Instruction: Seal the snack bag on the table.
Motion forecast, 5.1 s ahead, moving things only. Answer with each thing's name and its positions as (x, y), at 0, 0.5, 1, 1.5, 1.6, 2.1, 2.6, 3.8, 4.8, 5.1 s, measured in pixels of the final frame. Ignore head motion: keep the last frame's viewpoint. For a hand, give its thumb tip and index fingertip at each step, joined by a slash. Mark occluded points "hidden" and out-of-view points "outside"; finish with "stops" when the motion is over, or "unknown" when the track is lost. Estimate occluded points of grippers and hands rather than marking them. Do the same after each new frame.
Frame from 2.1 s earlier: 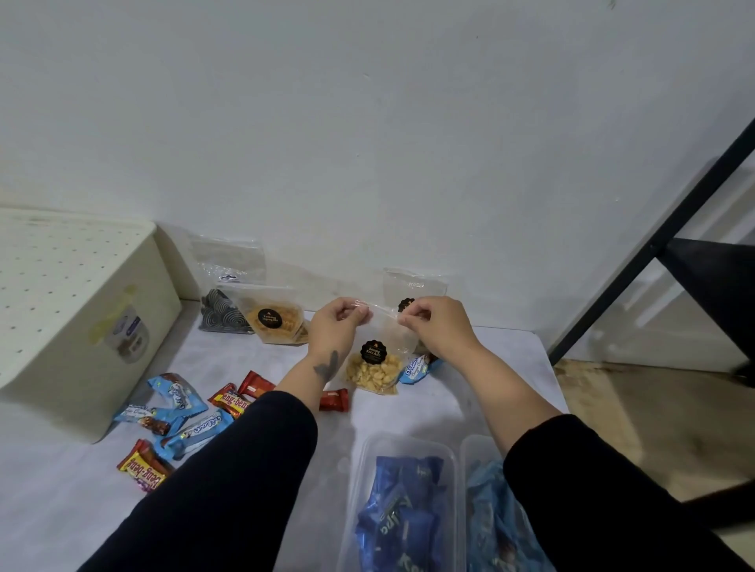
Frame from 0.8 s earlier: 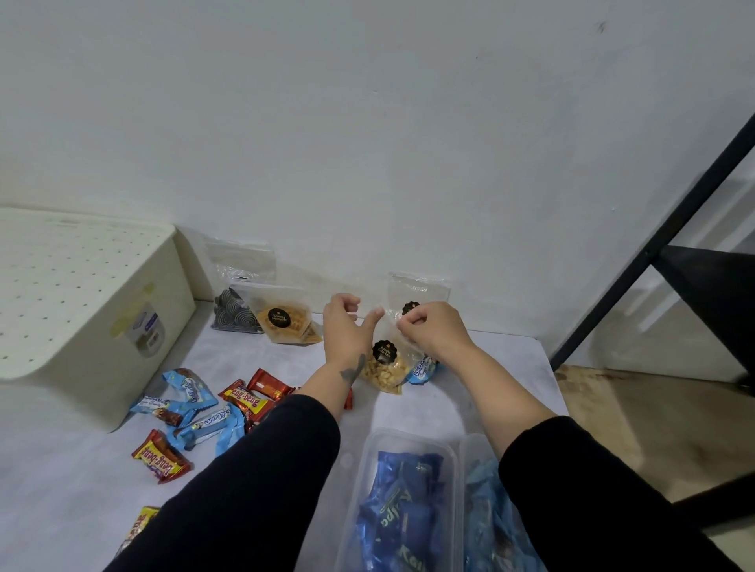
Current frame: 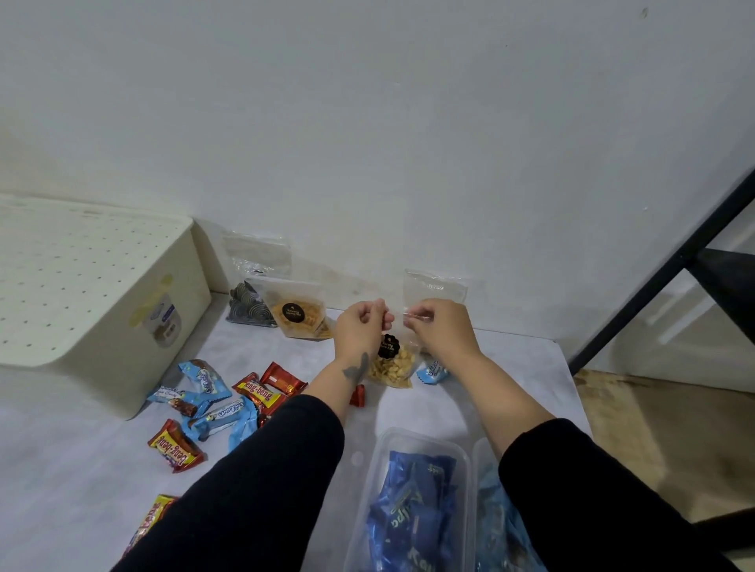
clear bag of yellow snacks: (393, 354) (402, 357) (407, 360) (409, 360) (407, 360) (407, 370) (409, 371) (403, 364) (369, 314) (371, 312)
left hand: (379, 299)/(387, 309) (386, 304)/(394, 314) (400, 310)/(403, 318) (402, 312)/(406, 317) (401, 312)/(405, 318) (416, 324)/(415, 326) (407, 319)/(412, 324) (398, 311)/(408, 329) (367, 336)/(343, 310) (364, 333)/(344, 308)
right hand: (401, 319)/(403, 316) (427, 328)/(426, 326) (444, 338)/(443, 337) (441, 328)/(437, 332) (438, 329)/(435, 330) (424, 322)/(424, 326) (418, 322)/(417, 327) (416, 321)/(411, 328) (393, 293)/(392, 275) (405, 295)/(410, 268)

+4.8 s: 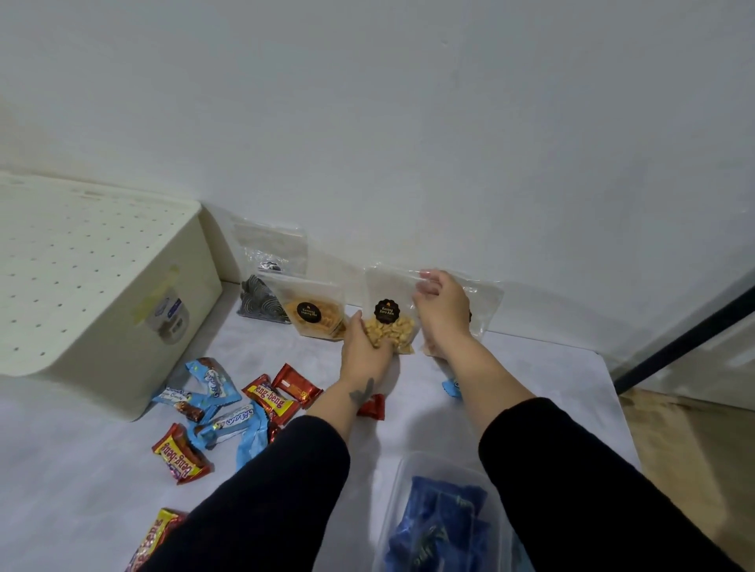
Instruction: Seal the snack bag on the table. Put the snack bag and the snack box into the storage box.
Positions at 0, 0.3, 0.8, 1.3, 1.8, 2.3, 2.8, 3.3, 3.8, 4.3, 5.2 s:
white perforated storage box lid: (77, 262) (77, 262) (77, 262) (77, 262) (77, 262) (131, 279) (128, 247) (79, 326) (110, 463) (156, 467) (208, 421)
left hand: (389, 341)/(363, 310) (387, 340)/(365, 310) (280, 407)/(289, 379) outside outside outside outside outside outside outside outside
right hand: (421, 295)/(420, 275) (434, 299)/(442, 268) (323, 397)/(331, 380) outside/(7, 394) (68, 269)/(131, 239) (73, 237)/(157, 234) (4, 200)/(107, 187) outside outside/(0, 516) outside/(77, 480) outside/(24, 548)

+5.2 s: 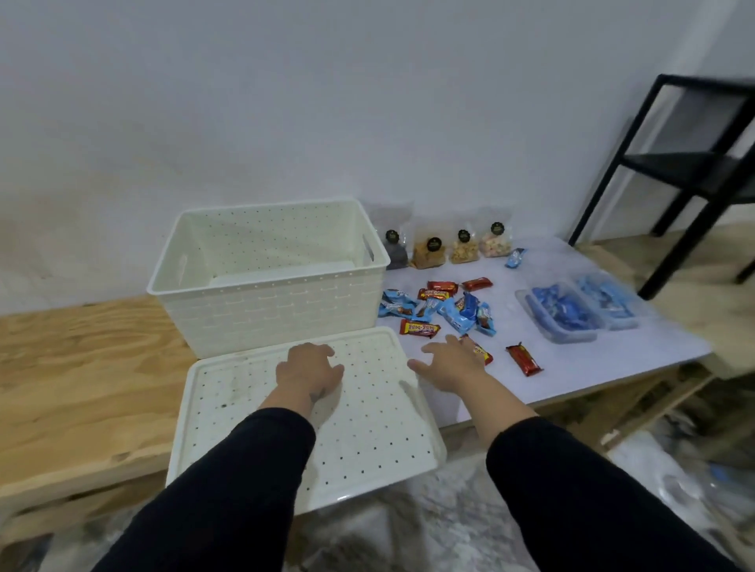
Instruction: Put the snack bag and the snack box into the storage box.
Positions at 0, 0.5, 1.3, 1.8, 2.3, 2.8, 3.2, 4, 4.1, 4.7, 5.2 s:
clear bag of dark cookies: (394, 244) (394, 244) (389, 247) (399, 231) (354, 165) (246, 236) (242, 264) (238, 273) (236, 251) (225, 274) (225, 274)
clear bag of orange crackers: (431, 246) (431, 246) (425, 239) (433, 225) (406, 151) (294, 205) (284, 240) (279, 257) stops
left hand: (340, 363)/(332, 349) (434, 280)/(424, 266) (394, 251)/(384, 233) (398, 233)/(398, 212) (361, 170)/(355, 139) (237, 237)/(231, 208) (229, 259)/(221, 240) (228, 258)/(219, 250) (251, 250)/(250, 244) (416, 222)/(417, 219) (473, 250)/(468, 243)
right hand: (410, 359)/(424, 345) (474, 292)/(476, 280) (430, 254)/(432, 224) (440, 239)/(443, 205) (415, 173)/(417, 125) (303, 226)/(302, 180) (297, 255)/(293, 220) (298, 256)/(295, 242) (316, 251)/(312, 242) (449, 228)/(440, 224) (527, 248)/(517, 243)

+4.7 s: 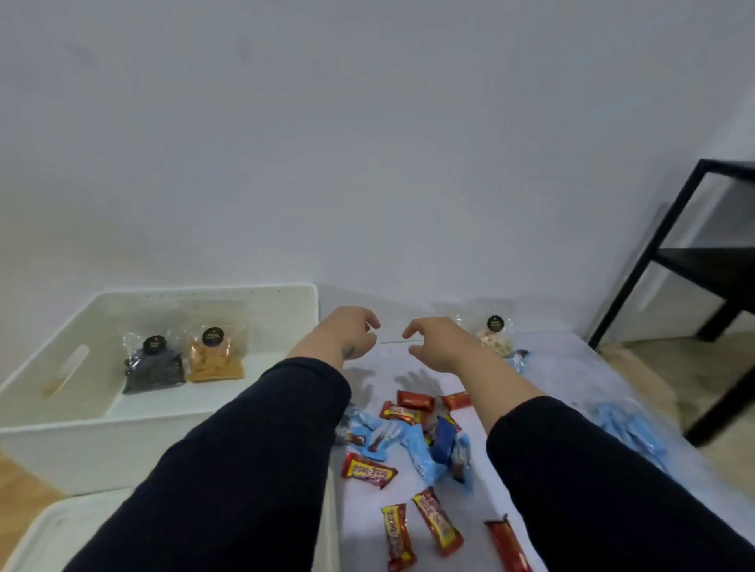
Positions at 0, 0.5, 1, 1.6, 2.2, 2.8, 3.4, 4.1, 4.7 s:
clear bag of yellow snacks: (454, 339) (454, 339) (456, 334) (454, 328) (380, 308) (213, 323) (245, 353) (239, 358) (276, 368)
clear bag of pastel marshmallows: (493, 333) (493, 333) (495, 330) (499, 325) (443, 297) (275, 299) (277, 341) (284, 345) (284, 345)
left hand: (370, 332)/(376, 324) (453, 362)/(450, 350) (457, 351)/(447, 327) (444, 349)/(447, 317) (372, 342)/(369, 293) (202, 351)/(201, 307) (223, 379)/(236, 337) (224, 344)/(241, 326) (474, 428)/(475, 400)
right hand: (412, 344)/(405, 333) (525, 368)/(513, 356) (514, 339)/(501, 315) (515, 321)/(506, 304) (465, 295)/(452, 266) (297, 295)/(283, 266) (280, 351)/(292, 321) (273, 322)/(278, 304) (546, 426)/(529, 398)

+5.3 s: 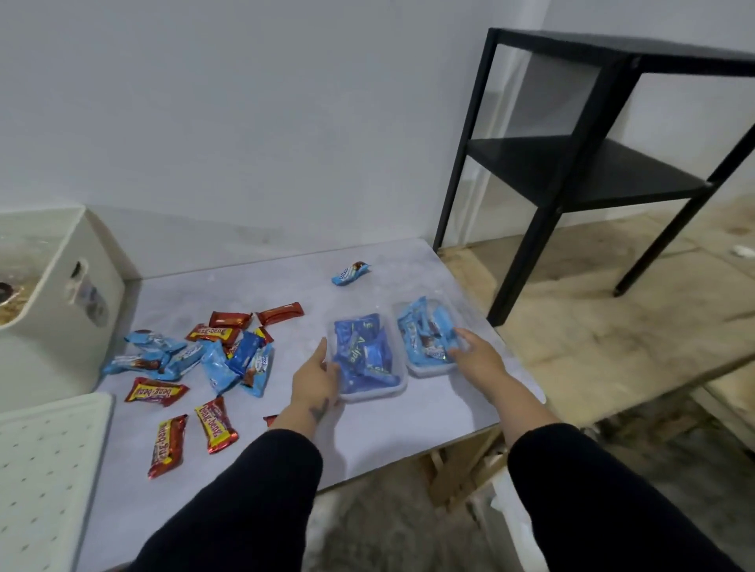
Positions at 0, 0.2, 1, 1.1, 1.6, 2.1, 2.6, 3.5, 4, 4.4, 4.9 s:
clear box of dark blue packets: (365, 353) (365, 354) (418, 322) (423, 324) (424, 323) (333, 270) outside outside outside (19, 313) (23, 312)
clear box of light blue packets: (428, 334) (429, 333) (432, 371) (434, 370) (433, 366) (340, 322) outside hidden hidden hidden hidden
left hand: (332, 362)/(319, 339) (329, 360)/(319, 337) (385, 326)/(372, 303) (391, 330)/(379, 306) (412, 315)/(387, 301) (312, 268)/(276, 243) outside outside outside outside (18, 260)/(37, 231)
right hand: (447, 349)/(452, 329) (444, 355)/(455, 331) (461, 336)/(448, 336) (465, 320)/(453, 325) (446, 318)/(455, 296) (358, 265)/(372, 233) outside/(37, 141) outside/(25, 278) outside/(7, 235) (12, 284)/(62, 236) (85, 275)/(126, 263)

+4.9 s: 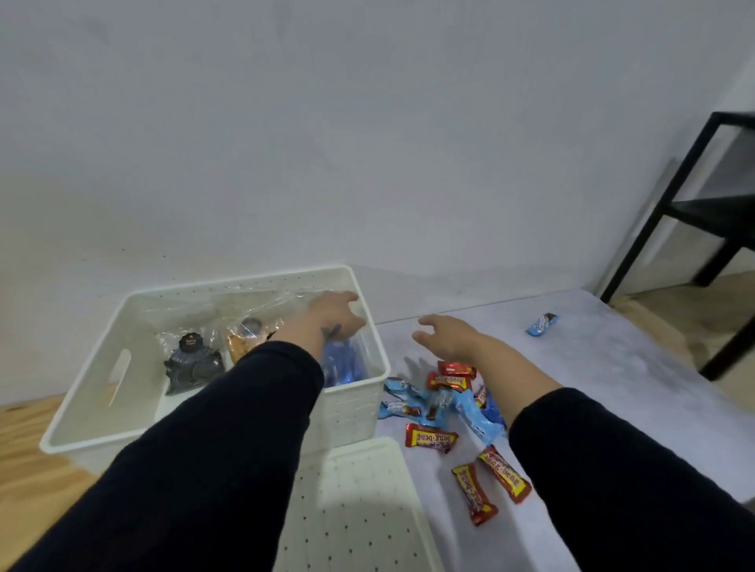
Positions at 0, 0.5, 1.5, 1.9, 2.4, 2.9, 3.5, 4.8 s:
handful of light blue and red candy bars: (416, 410) (416, 410) (425, 403) (436, 386) (381, 290) (180, 350) (213, 401) hidden
handful of dark blue and red candy bars: (491, 407) (491, 407) (493, 396) (504, 383) (446, 279) (241, 344) (243, 393) hidden
left hand: (362, 318)/(354, 291) (499, 433)/(480, 380) (453, 398)/(442, 393) (465, 374)/(456, 369) (400, 277)/(391, 275) (205, 332)/(198, 339) (234, 326)/(228, 343) (492, 373)/(469, 340)
right hand: (413, 331)/(420, 318) (506, 431)/(518, 402) (478, 397)/(485, 393) (498, 375)/(498, 376) (437, 270)/(436, 269) (227, 338)/(231, 338) (257, 328)/(248, 324) (498, 333)/(504, 324)

